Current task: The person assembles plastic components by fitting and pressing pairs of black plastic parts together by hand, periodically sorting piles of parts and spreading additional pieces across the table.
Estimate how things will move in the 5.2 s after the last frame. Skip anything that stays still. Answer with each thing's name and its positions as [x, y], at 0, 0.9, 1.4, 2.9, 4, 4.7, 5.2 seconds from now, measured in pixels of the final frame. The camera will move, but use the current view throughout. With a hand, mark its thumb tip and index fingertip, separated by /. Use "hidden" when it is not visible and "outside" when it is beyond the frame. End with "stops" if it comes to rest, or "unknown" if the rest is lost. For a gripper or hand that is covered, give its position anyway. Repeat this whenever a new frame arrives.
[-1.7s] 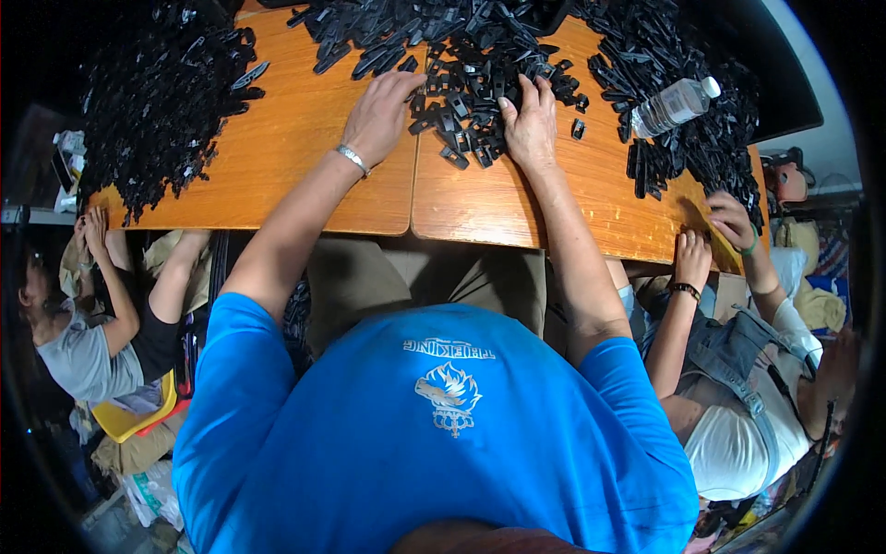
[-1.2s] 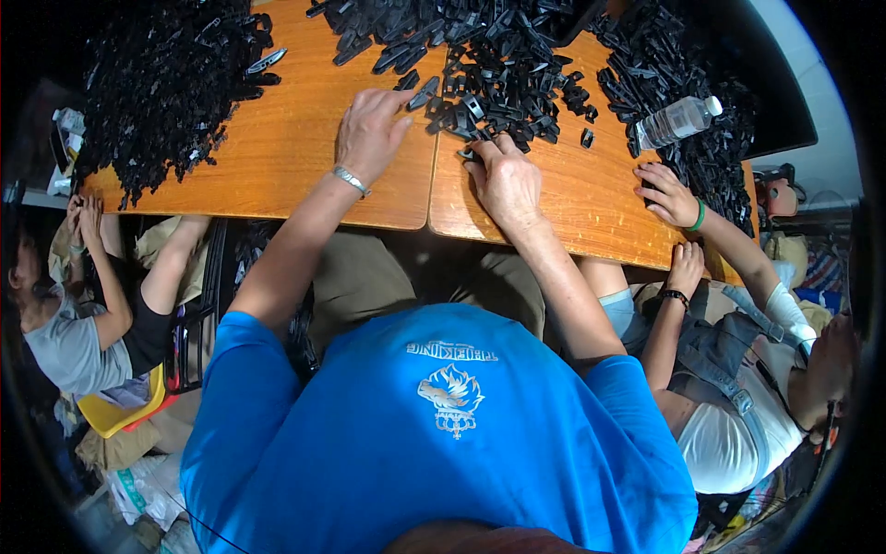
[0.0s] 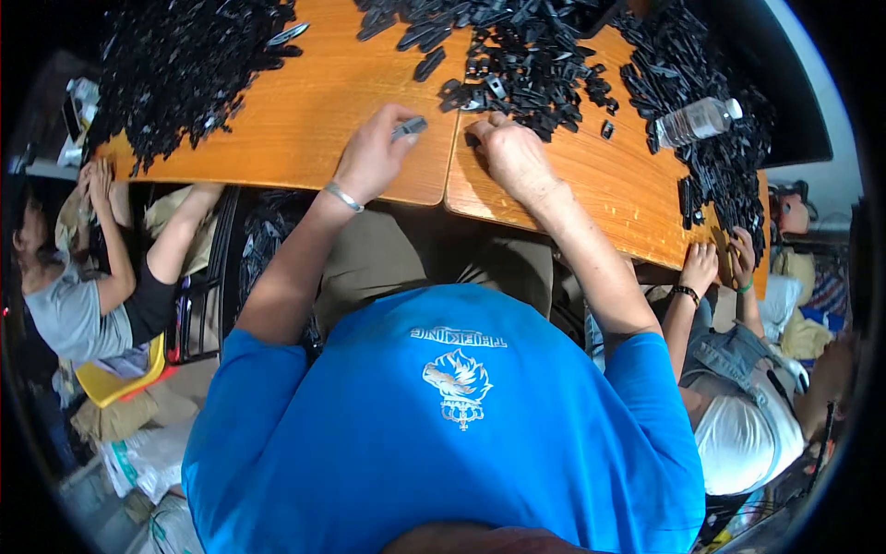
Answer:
long black plastic clip part: [408, 129] [371, 140] hidden hidden hidden hidden hidden
short black plastic clip part: [472, 140] [387, 135] hidden hidden hidden hidden hidden
long black plastic clip part: [429, 64] [429, 64] [429, 64] [383, 139] hidden hidden hidden
short black plastic clip part: hidden hidden [447, 100] [412, 132] hidden hidden hidden
long black plastic clip part: hidden hidden hidden hidden [409, 32] [393, 115] [390, 118]
short black plastic clip part: hidden hidden hidden hidden [441, 89] [428, 110] [410, 115]
left hand: [414, 136]/[411, 114] [377, 148]/[369, 140] [376, 94]/[371, 85] [382, 148]/[372, 136] [415, 35]/[401, 33] [383, 129]/[379, 116] [387, 127]/[381, 117]
right hand: [485, 145]/[483, 138] [392, 146]/[389, 133] [461, 103]/[455, 95] [419, 141]/[413, 121] [449, 99]/[440, 86] [435, 123]/[428, 108] [420, 118]/[412, 101]

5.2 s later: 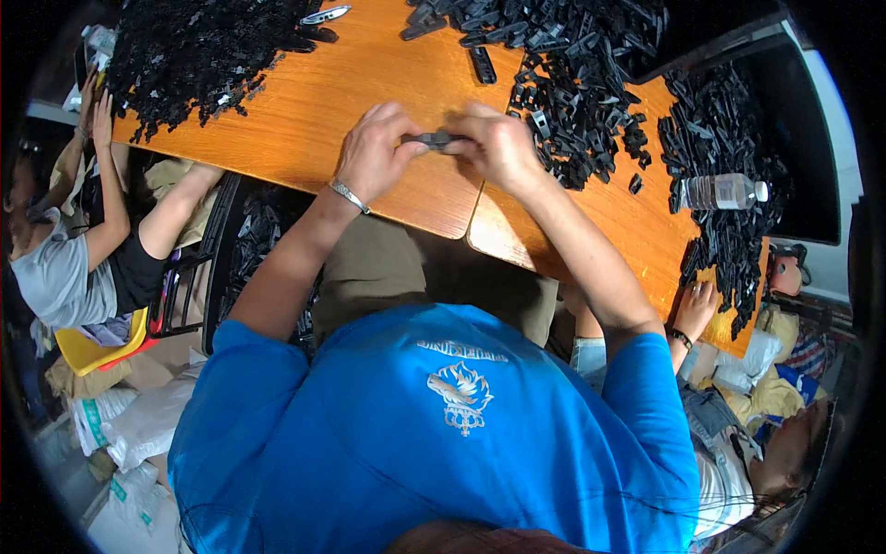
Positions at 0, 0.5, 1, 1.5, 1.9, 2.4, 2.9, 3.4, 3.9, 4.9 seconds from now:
long black plastic clip part: [483, 65] [483, 65] [470, 70] [431, 109] [421, 134] [406, 133] [370, 157] hidden hidden hidden
short black plastic clip part: hidden hidden [494, 111] [466, 146] [466, 144] [441, 132] [391, 158] hidden hidden hidden
long black plastic clip part: hidden hidden hidden hidden hidden [422, 31] [422, 31] [422, 31] [427, 42] [419, 149]
short black plastic clip part: hidden hidden hidden hidden hidden hidden [506, 164] [491, 169] [493, 158] [473, 170]
left hand: [417, 147]/[413, 136] [337, 144]/[355, 125] [465, 78]/[477, 59] [420, 115]/[412, 101] [412, 125]/[426, 115] [401, 141]/[399, 127] [350, 171]/[352, 156] [411, 74]/[413, 56] [418, 54]/[420, 34] [404, 150]/[415, 131]
right hand: [454, 144]/[449, 125] [483, 132]/[497, 124] [486, 122]/[489, 102] [475, 159]/[476, 141] [476, 156]/[474, 140] [446, 145]/[446, 125] [405, 159]/[405, 146] [487, 180]/[493, 153] [496, 176]/[491, 158] [477, 180]/[480, 161]

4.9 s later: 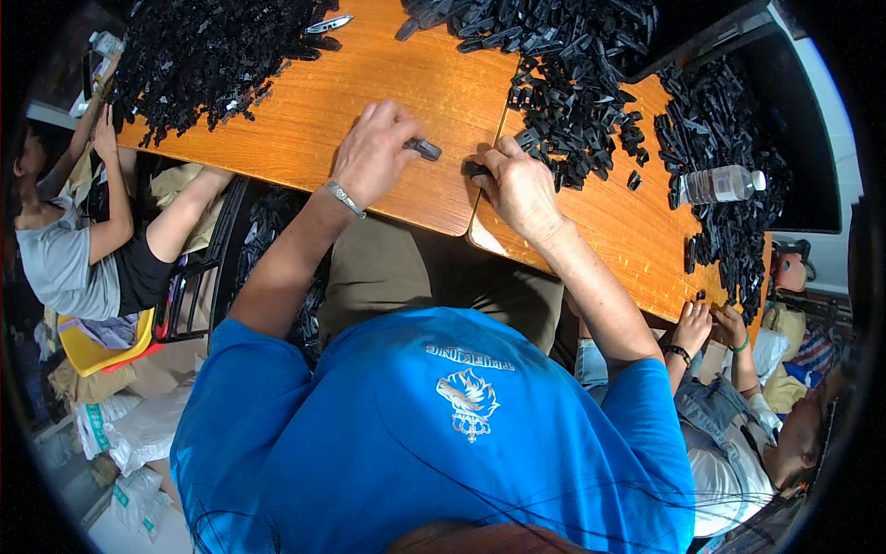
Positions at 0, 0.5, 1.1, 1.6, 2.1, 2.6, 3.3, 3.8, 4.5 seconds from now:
long black plastic clip part: [422, 148] [408, 145] [397, 143] hidden hidden hidden hidden hidden hidden
short black plastic clip part: [475, 169] [445, 146] [414, 142] hidden hidden hidden hidden hidden hidden
long black plastic clip part: hidden hidden hidden [412, 27] [403, 40] [439, 141] [436, 141] [432, 145] hidden
short black plastic clip part: hidden hidden hidden hidden [504, 139] [477, 153] [484, 152] [465, 143] hidden
left hand: [407, 150]/[418, 131] [402, 155]/[399, 140] [397, 156]/[390, 144] [342, 123]/[343, 104] [407, 49]/[400, 39] [425, 149]/[431, 131] [423, 148]/[425, 133] [426, 152]/[423, 139] [324, 146]/[328, 132]
right hand: [479, 178]/[482, 160] [448, 159]/[446, 139] [417, 155]/[418, 142] [523, 152]/[520, 134] [516, 155]/[510, 147] [492, 171]/[473, 155] [493, 166]/[495, 144] [468, 153]/[468, 137] [507, 171]/[511, 159]

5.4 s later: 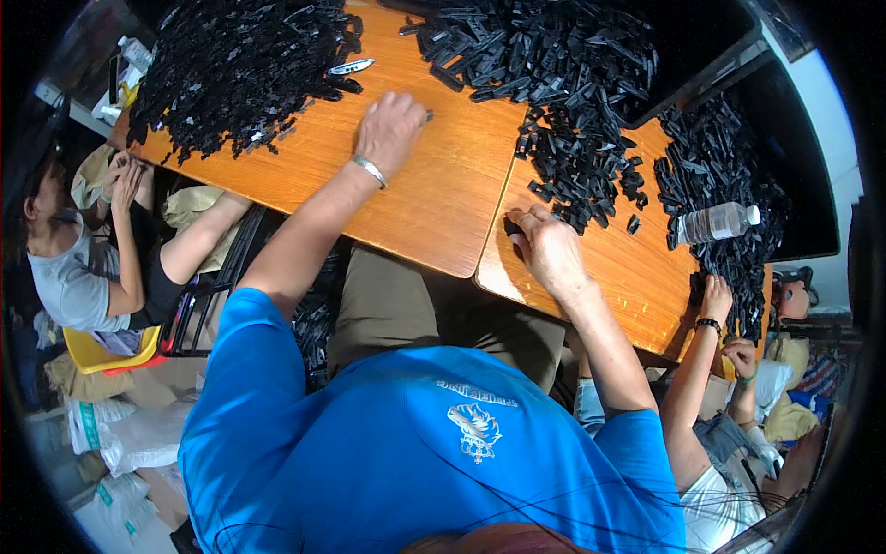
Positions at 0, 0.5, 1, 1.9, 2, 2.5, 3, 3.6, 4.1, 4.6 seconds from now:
long black plastic clip part: [424, 116] [437, 146] [440, 177] [426, 179] [428, 183] [433, 184] [428, 180] hidden hidden hidden
short black plastic clip part: [512, 226] [511, 225] [517, 229] [445, 177] [444, 175] [459, 183] [445, 179] hidden hidden hidden
long black plastic clip part: [447, 78] [447, 78] [447, 78] [447, 78] [447, 78] [447, 78] [447, 78] [447, 78] [456, 93] [437, 160]
short black plastic clip part: hidden hidden hidden hidden hidden hidden hidden [531, 190] [509, 197] [501, 211]
left hand: [414, 125]/[415, 122] [432, 178]/[446, 171] [420, 169]/[430, 159] [425, 186]/[421, 176] [429, 188]/[425, 177] [432, 193]/[428, 182] [430, 188]/[428, 178] [410, 124]/[415, 100] [459, 101]/[451, 82] [426, 160]/[420, 152]
right hand: [519, 240]/[513, 218] [518, 239]/[513, 217] [523, 238]/[519, 217] [447, 187]/[448, 173] [445, 184]/[450, 171] [469, 192]/[465, 174] [449, 189]/[449, 176] [536, 201]/[537, 182] [524, 208]/[519, 193] [513, 223]/[509, 211]

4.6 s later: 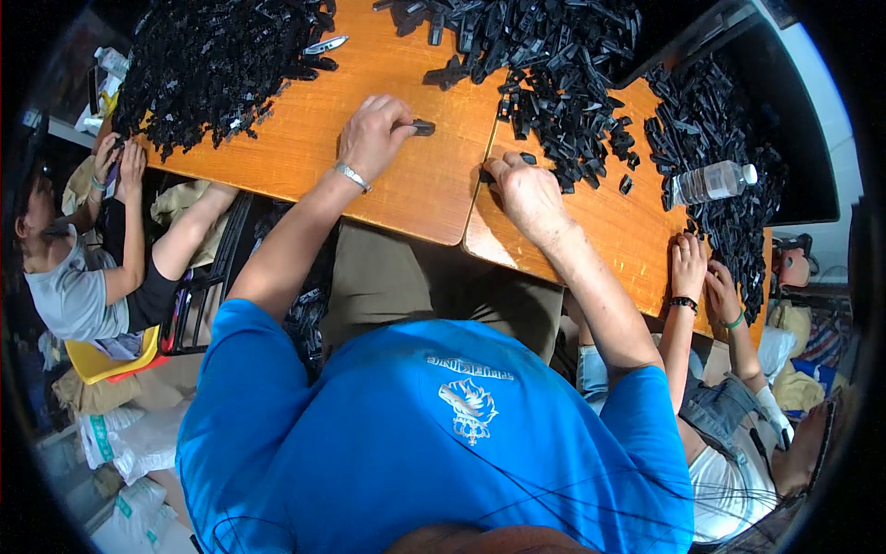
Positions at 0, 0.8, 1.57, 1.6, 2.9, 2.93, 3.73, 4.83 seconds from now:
long black plastic clip part: [417, 127] [401, 160] hidden hidden hidden hidden hidden hidden
short black plastic clip part: [487, 175] [431, 156] hidden hidden hidden hidden hidden hidden
long black plastic clip part: [442, 76] [442, 76] [442, 76] [442, 76] [391, 148] [390, 148] hidden hidden
short black plastic clip part: hidden hidden [513, 170] [513, 169] [418, 142] [419, 142] hidden hidden
long black plastic clip part: hidden hidden hidden hidden [449, 76] [449, 76] [449, 76] [435, 124]
short black plastic clip part: hidden hidden hidden hidden hidden hidden [522, 118] [480, 131]
left hand: [407, 129]/[400, 121] [394, 169]/[389, 156] [396, 128]/[399, 105] [411, 116]/[413, 92] [387, 160]/[385, 145] [388, 159]/[385, 144] [343, 152]/[353, 131] [418, 141]/[417, 128]
right hand: [501, 186]/[495, 174] [437, 168]/[435, 149] [522, 177]/[514, 159] [523, 176]/[515, 158] [427, 151]/[421, 134] [427, 150]/[422, 133] [516, 127]/[530, 124] [482, 140]/[489, 126]

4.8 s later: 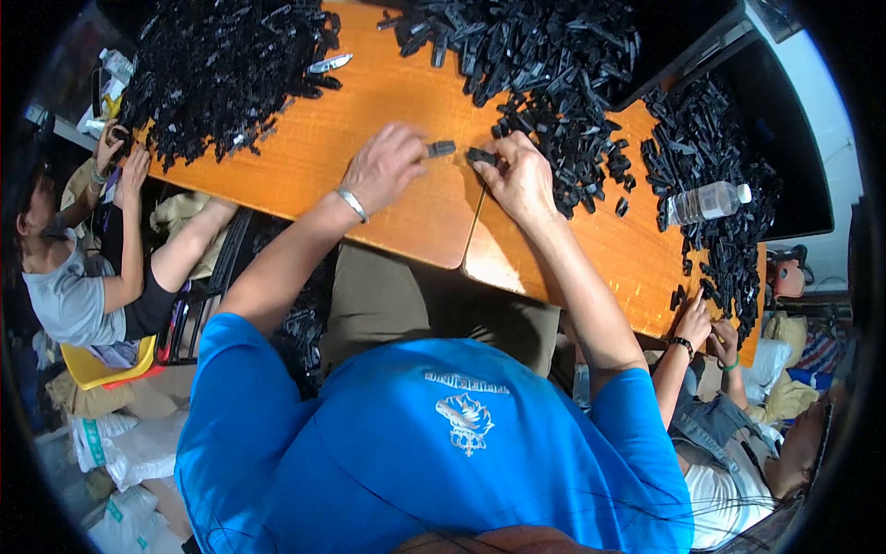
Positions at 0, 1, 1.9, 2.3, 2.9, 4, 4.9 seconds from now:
long black plastic clip part: [438, 150] [404, 158] hidden hidden hidden hidden hidden
short black plastic clip part: [482, 157] [419, 159] hidden hidden hidden hidden hidden
long black plastic clip part: hidden hidden [460, 70] [436, 135] [422, 149] hidden hidden
short black plastic clip part: hidden hidden [511, 150] [480, 180] [455, 149] hidden hidden
long black plastic clip part: hidden hidden hidden hidden hidden [472, 80] [452, 112]
short black plastic clip part: hidden hidden hidden hidden hidden [498, 144] [480, 181]
left hand: [421, 165]/[420, 152] [392, 168]/[391, 158] [466, 77]/[465, 65] [427, 133]/[430, 119] [414, 156]/[412, 145] [467, 89]/[464, 79] [437, 113]/[444, 98]
right hand: [483, 165]/[491, 151] [430, 167]/[431, 156] [525, 172]/[518, 158] [478, 190]/[485, 176] [457, 163]/[460, 146] [500, 157]/[501, 142] [480, 192]/[484, 175]

